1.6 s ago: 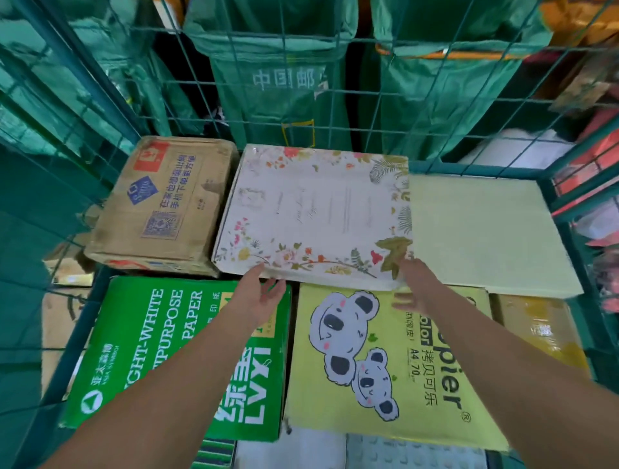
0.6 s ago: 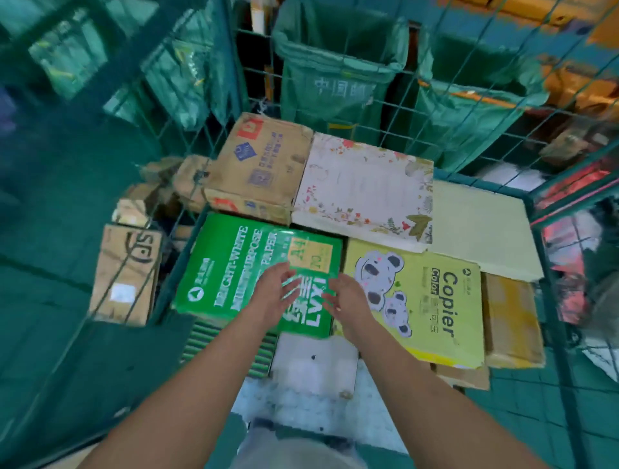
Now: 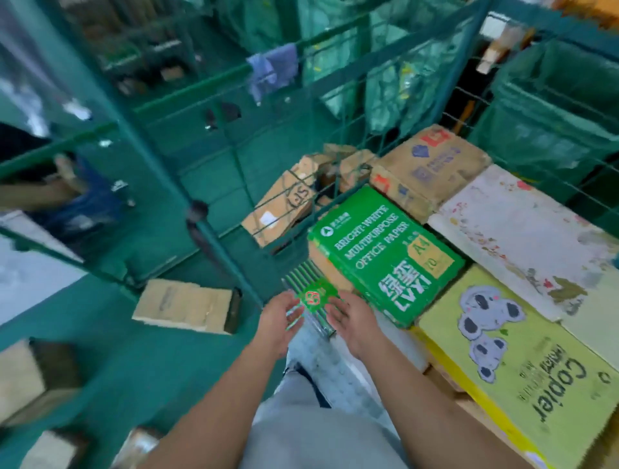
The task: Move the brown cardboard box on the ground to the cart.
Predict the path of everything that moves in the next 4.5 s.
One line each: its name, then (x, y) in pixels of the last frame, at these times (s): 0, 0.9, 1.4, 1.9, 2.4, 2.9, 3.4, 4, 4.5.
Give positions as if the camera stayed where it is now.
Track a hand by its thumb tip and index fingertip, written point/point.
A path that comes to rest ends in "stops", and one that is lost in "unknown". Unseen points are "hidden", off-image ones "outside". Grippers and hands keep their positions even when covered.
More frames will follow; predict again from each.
brown cardboard box with green stripe and printed stamp: (34, 380) (34, 380) (34, 380) (34, 380) (34, 380) (34, 380) (34, 380) (28, 379) outside
left hand: (293, 296)/(296, 296) (30, 407)/(36, 401) outside outside outside outside outside (2, 399)/(10, 401) outside
right hand: (335, 296)/(331, 295) (88, 356)/(89, 361) outside outside outside outside outside outside/(2, 354) outside

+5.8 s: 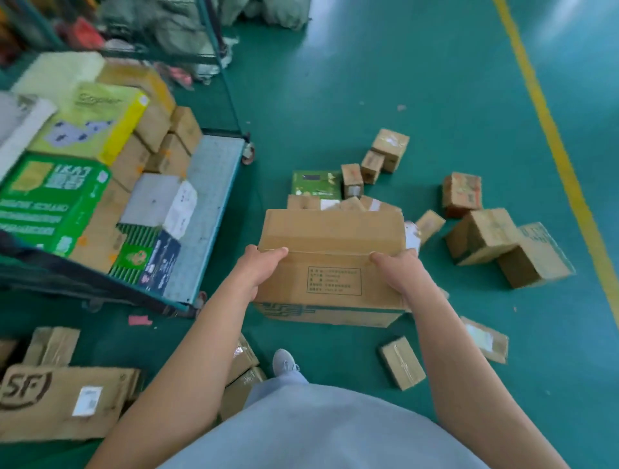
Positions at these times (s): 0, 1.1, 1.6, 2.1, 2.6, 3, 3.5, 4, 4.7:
brown cardboard box with green stripe and printed stamp: (332, 263) (183, 179) (133, 131) (89, 108) (49, 112) (12, 152) outside outside outside
left hand: (285, 245)/(264, 250) (126, 179)/(120, 191) (74, 117)/(76, 137) (29, 91)/(37, 117) (14, 105)/(13, 119) outside outside outside outside
right hand: (373, 252)/(402, 254) (201, 143)/(224, 144) (135, 96)/(163, 100) (81, 64)/(109, 69) (26, 53)/(51, 63) outside outside outside outside

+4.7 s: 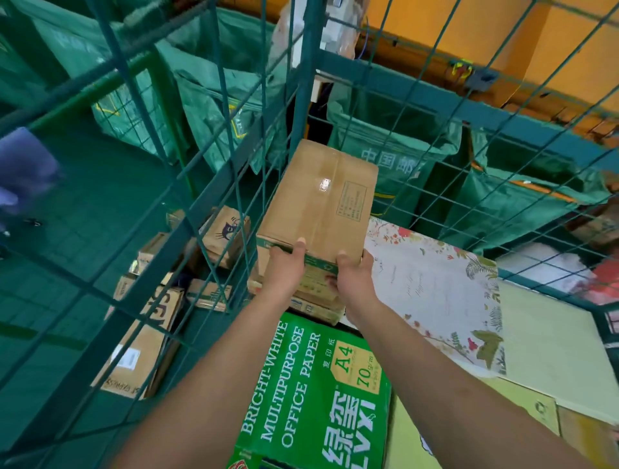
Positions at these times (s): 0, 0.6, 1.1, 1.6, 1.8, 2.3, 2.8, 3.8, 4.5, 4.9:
left hand: (302, 231)/(291, 250) (297, 240)/(297, 256) (264, 431)/(261, 428) outside outside unknown
right hand: (343, 254)/(358, 246) (330, 249)/(343, 246) (306, 426)/(300, 419) outside outside outside unknown

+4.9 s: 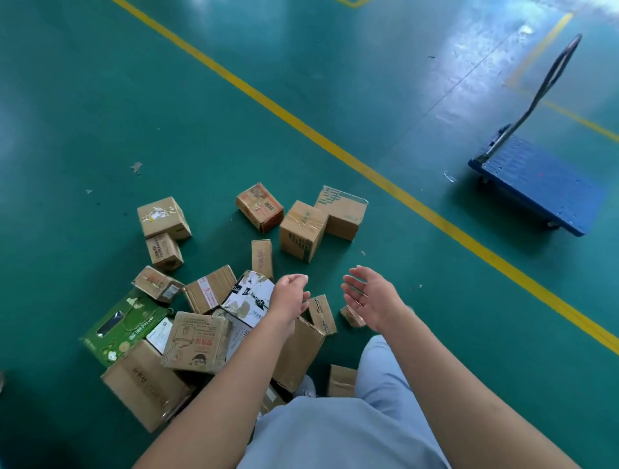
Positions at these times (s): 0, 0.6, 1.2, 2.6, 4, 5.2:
brown cardboard box with peeling white label: (303, 230) (303, 230) (303, 230) (293, 238) outside outside
left hand: (303, 277)/(306, 280) (274, 231)/(278, 233) (292, 184)/(293, 187) (278, 228)/(280, 240) outside outside
right hand: (355, 271)/(347, 273) (313, 206)/(310, 212) (318, 173)/(316, 178) (285, 208)/(297, 207) outside outside

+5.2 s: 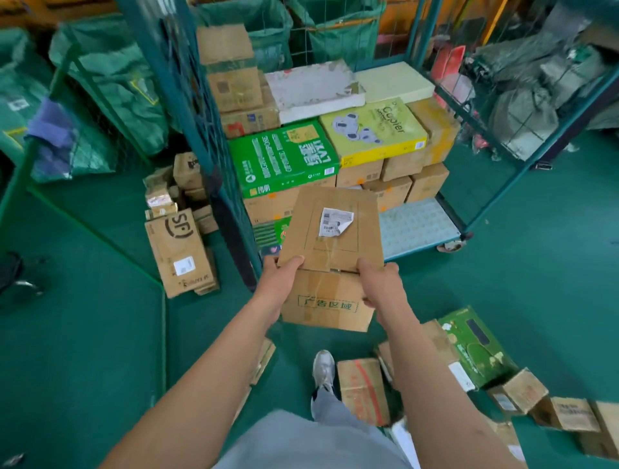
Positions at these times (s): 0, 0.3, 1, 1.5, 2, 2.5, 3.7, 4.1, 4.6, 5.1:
brown cardboard box with peeling white label: (331, 255) (353, 171) (361, 57) (319, 34) (296, 16) (283, 22) (314, 35) (296, 57) (262, 65) (247, 85)
left hand: (298, 254)/(286, 257) (321, 178)/(309, 183) (337, 81)/(332, 88) (302, 64)/(296, 72) (280, 44)/(273, 55) (271, 46)/(255, 48) (292, 51)/(279, 62) (261, 68)/(247, 86) (237, 87)/(225, 102) (257, 123)/(231, 131)
right hand: (359, 261)/(378, 267) (378, 181)/(389, 193) (380, 71)/(389, 81) (339, 49)/(345, 53) (314, 32)/(318, 35) (297, 43)/(302, 46) (320, 44)/(331, 55) (292, 55)/(306, 67) (266, 74)/(275, 84) (272, 123)/(274, 115)

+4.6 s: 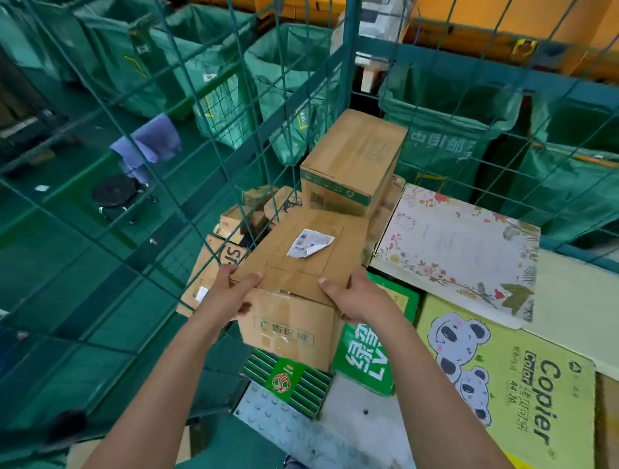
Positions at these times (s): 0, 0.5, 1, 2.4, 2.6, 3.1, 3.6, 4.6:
brown cardboard box with peeling white label: (302, 280) (290, 262) (280, 270) (186, 435) hidden hidden hidden hidden
left hand: (261, 271)/(243, 268) (280, 305)/(254, 281) (273, 313)/(256, 289) outside outside outside outside unknown
right hand: (319, 276)/(344, 274) (302, 316)/(328, 294) (301, 325)/(321, 297) outside outside outside outside unknown

